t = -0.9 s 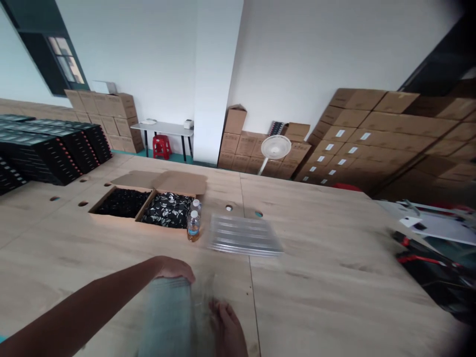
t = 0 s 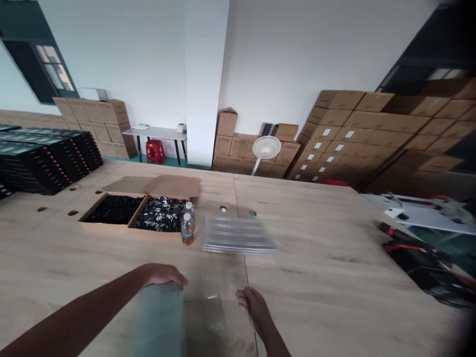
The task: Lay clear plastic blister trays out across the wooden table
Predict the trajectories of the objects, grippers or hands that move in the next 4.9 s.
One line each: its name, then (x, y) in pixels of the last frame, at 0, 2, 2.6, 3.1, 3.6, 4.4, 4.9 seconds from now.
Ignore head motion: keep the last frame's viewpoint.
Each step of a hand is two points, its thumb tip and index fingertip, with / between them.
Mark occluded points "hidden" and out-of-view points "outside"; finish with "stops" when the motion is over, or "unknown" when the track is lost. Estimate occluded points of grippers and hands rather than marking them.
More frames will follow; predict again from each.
stack of clear blister trays: (161, 322) (170, 314) (171, 342) (174, 330) (186, 331) outside outside
clear plastic blister tray: (216, 296) (215, 273) stops
clear plastic blister tray: hidden (180, 314) (255, 272) (246, 273) (250, 277) stops
clear plastic blister tray: hidden hidden hidden hidden (196, 332) (280, 309) (278, 282)
left hand: (186, 282)/(181, 291) (193, 289)/(189, 294) (195, 307)/(193, 314) (194, 300)/(196, 303) (207, 302)/(207, 306) (260, 331)/(252, 327) (261, 315)/(254, 321)
right hand: (243, 282)/(241, 290) (206, 304)/(204, 315) (261, 262)/(263, 269) (256, 267)/(252, 270) (205, 330)/(209, 338) (289, 294)/(286, 302) (275, 338)/(276, 345)

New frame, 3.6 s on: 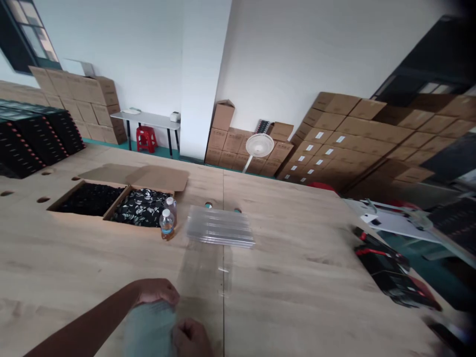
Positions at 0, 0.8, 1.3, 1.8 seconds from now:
stack of clear blister trays: (150, 331) outside outside outside
clear plastic blister tray: (161, 331) (249, 308) (250, 281) (250, 281)
clear plastic blister tray: hidden hidden outside (263, 284)
left hand: (175, 302)/(176, 305) (225, 332)/(218, 327) (228, 316)/(221, 320) (221, 315)/(220, 309)
right hand: (170, 329)/(175, 337) (260, 293)/(257, 300) (239, 338)/(239, 343) (267, 280)/(267, 284)

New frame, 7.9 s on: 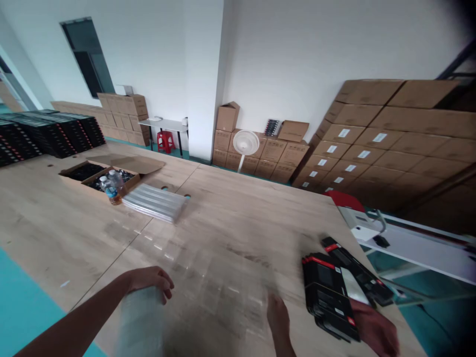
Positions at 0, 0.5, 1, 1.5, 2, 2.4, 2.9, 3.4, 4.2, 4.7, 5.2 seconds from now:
stack of clear blister trays: (143, 323) (142, 322) (151, 321) (171, 342) outside outside outside outside outside outside outside
clear plastic blister tray: hidden hidden (160, 323) (180, 350) outside (291, 325) (285, 330) (285, 330) hidden hidden hidden
clear plastic blister tray: hidden hidden hidden hidden hidden hidden outside (305, 339) hidden hidden hidden
clear plastic blister tray: hidden hidden hidden hidden hidden hidden hidden hidden outside (68, 289) hidden
left hand: (168, 287)/(173, 288) (169, 285)/(172, 288) (181, 287)/(176, 291) unknown
right hand: (263, 286)/(264, 290) (247, 305)/(259, 290) (166, 323)/(169, 329) (193, 335)/(197, 343) (249, 337)/(249, 351) (287, 312)/(288, 317) outside (315, 336)/(307, 338) (152, 340)/(154, 346) (85, 266)/(88, 276) unknown

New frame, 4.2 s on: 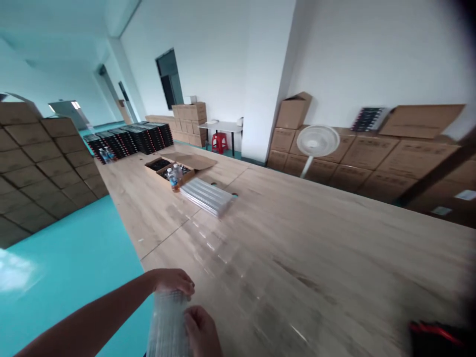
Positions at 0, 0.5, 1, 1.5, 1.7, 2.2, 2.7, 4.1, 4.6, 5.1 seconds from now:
stack of clear blister trays: (168, 324) (107, 251) (100, 230) (116, 208) (121, 206) (125, 204) (127, 209) (127, 210) hidden hidden
clear plastic blister tray: (175, 323) (156, 258) hidden hidden hidden hidden hidden (146, 225) stops
clear plastic blister tray: hidden hidden hidden hidden (116, 193) (141, 215) (129, 202) (129, 202) (129, 202) hidden
left hand: (192, 293)/(195, 293) (121, 230)/(125, 235) (113, 210)/(120, 215) (131, 196)/(137, 200) (134, 195)/(141, 199) (142, 192)/(145, 198) (139, 198)/(148, 202) (140, 200)/(143, 206) unknown
right hand: (189, 313)/(190, 320) (153, 233)/(153, 241) unknown

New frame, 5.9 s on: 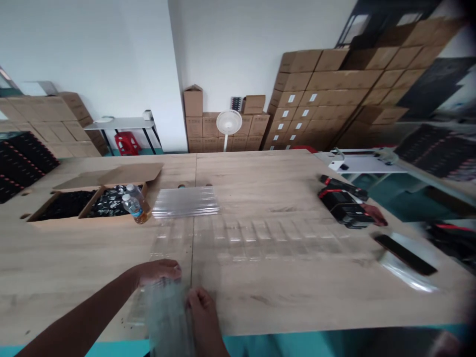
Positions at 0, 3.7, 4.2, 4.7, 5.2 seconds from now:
stack of clear blister trays: (165, 317) (294, 324) (200, 345) (192, 321) (235, 305)
clear plastic blister tray: hidden hidden (206, 338) (255, 291) hidden
left hand: (179, 274)/(178, 277) (277, 284)/(268, 284) (194, 297)/(192, 297) (181, 276)/(184, 277) (234, 259)/(228, 262)
right hand: (200, 287)/(200, 301) (298, 287)/(287, 287) (204, 315)/(211, 322) (269, 273)/(268, 282) (240, 272)/(239, 279)

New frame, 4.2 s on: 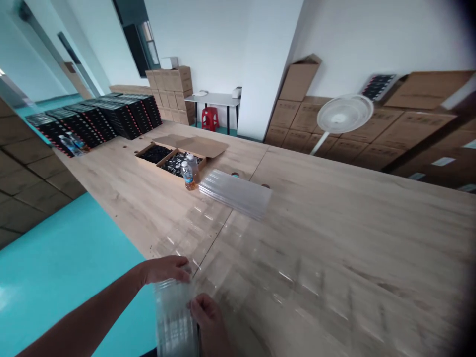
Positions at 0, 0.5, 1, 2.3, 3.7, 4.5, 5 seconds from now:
stack of clear blister trays: (176, 317) (179, 293) (222, 322) (242, 336) outside outside outside
clear plastic blister tray: (181, 317) (257, 328) hidden hidden hidden hidden hidden
left hand: (190, 278)/(190, 275) (189, 252)/(193, 255) (244, 280)/(239, 278) (261, 297)/(260, 290) (274, 337)/(282, 327) outside outside
right hand: (189, 300)/(193, 310) (287, 331)/(280, 338) (243, 299)/(239, 304) (281, 327)/(277, 338) outside outside outside

